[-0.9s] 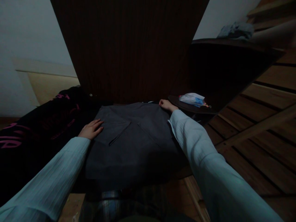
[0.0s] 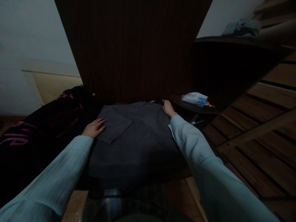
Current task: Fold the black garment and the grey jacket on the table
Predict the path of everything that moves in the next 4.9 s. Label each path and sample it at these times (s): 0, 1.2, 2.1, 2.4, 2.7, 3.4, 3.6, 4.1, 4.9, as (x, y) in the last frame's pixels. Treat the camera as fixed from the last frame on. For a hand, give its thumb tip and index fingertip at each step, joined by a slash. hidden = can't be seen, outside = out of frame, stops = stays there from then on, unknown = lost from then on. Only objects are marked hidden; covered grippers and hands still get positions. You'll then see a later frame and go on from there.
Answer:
grey jacket: (139, 142) (138, 142) (141, 143) (143, 144) (140, 145) (139, 143) (139, 143) (142, 144) (145, 145)
left hand: (105, 127)/(106, 121) (98, 125)/(94, 122) (115, 125)/(117, 119) (118, 128)/(121, 123) (108, 142)/(111, 132) (89, 174)/(83, 174) (88, 181)/(85, 177) (118, 184)/(119, 179) (137, 181)/(140, 181)
right hand: (165, 106)/(163, 102) (122, 132)/(121, 126) (122, 131)/(121, 126) (123, 130)/(121, 121) (121, 133)/(119, 126) (121, 130)/(119, 125) (121, 130)/(119, 124) (127, 118)/(125, 118) (133, 114)/(130, 116)

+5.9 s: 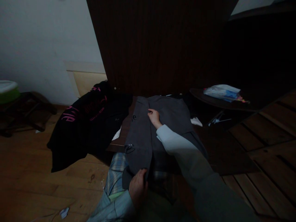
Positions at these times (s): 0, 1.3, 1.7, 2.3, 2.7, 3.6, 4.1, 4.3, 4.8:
grey jacket: (158, 137) (157, 137) (157, 138) (158, 138) (157, 137) (155, 135) (152, 128) (152, 126) (152, 125)
right hand: (149, 113)/(147, 110) (147, 112)/(145, 109) (147, 113)/(145, 110) (147, 113)/(145, 110) (148, 113)/(145, 110) (146, 107)/(144, 106) (142, 96)/(140, 97) (145, 99)/(143, 96) (144, 99)/(143, 95)

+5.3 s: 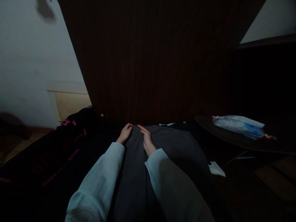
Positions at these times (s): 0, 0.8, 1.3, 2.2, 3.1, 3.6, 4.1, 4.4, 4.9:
right hand: (140, 131)/(138, 126) (142, 131)/(140, 125) (141, 129)/(136, 126) (141, 130)/(141, 130) (142, 133)/(142, 132) (142, 133)/(142, 133) (144, 116)/(146, 123) (148, 111)/(148, 123) (148, 109)/(149, 121)

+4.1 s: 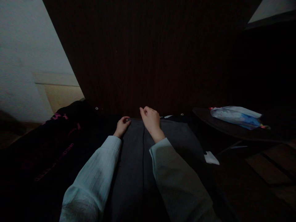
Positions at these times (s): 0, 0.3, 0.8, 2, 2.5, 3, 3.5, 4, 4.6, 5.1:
right hand: (141, 109)/(142, 116) (144, 103)/(145, 115) (144, 100)/(146, 113) (143, 114)/(143, 119) (140, 125)/(141, 126) (140, 124)/(142, 124) (140, 124)/(142, 123) (141, 125)/(143, 124) stops

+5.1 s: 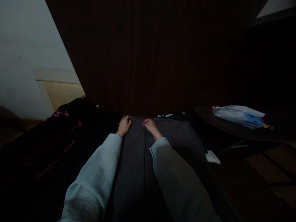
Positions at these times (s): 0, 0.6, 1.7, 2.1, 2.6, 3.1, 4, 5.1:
grey jacket: (152, 164) (152, 164) (152, 164) (152, 164) (152, 164) (152, 165) (155, 179) (164, 205)
left hand: (130, 121)/(132, 118) (130, 121)/(132, 118) (129, 121)/(130, 120) (129, 122)/(130, 120) (130, 121)/(132, 120) (129, 122)/(130, 117) (142, 168)/(140, 152) (119, 219)/(124, 192)
right hand: (143, 125)/(142, 124) (143, 125)/(142, 124) (143, 125)/(143, 125) (143, 125)/(144, 125) (143, 125)/(144, 125) (136, 124)/(135, 122) (138, 126)/(134, 122) unknown

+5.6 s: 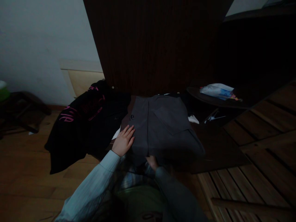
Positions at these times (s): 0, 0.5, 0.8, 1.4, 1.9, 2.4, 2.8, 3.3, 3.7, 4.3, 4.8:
grey jacket: (158, 133) (158, 132) (159, 132) (158, 132) (154, 132) (153, 131) (150, 132) (150, 128) stops
left hand: (134, 137)/(136, 130) (136, 136)/(139, 131) (150, 130)/(148, 122) (149, 127)/(146, 119) (149, 127)/(145, 119) (146, 127)/(143, 119) (145, 127)/(141, 119) (151, 117)/(147, 117) (148, 119)/(151, 110) (148, 115)/(148, 116) (146, 116)/(148, 112)

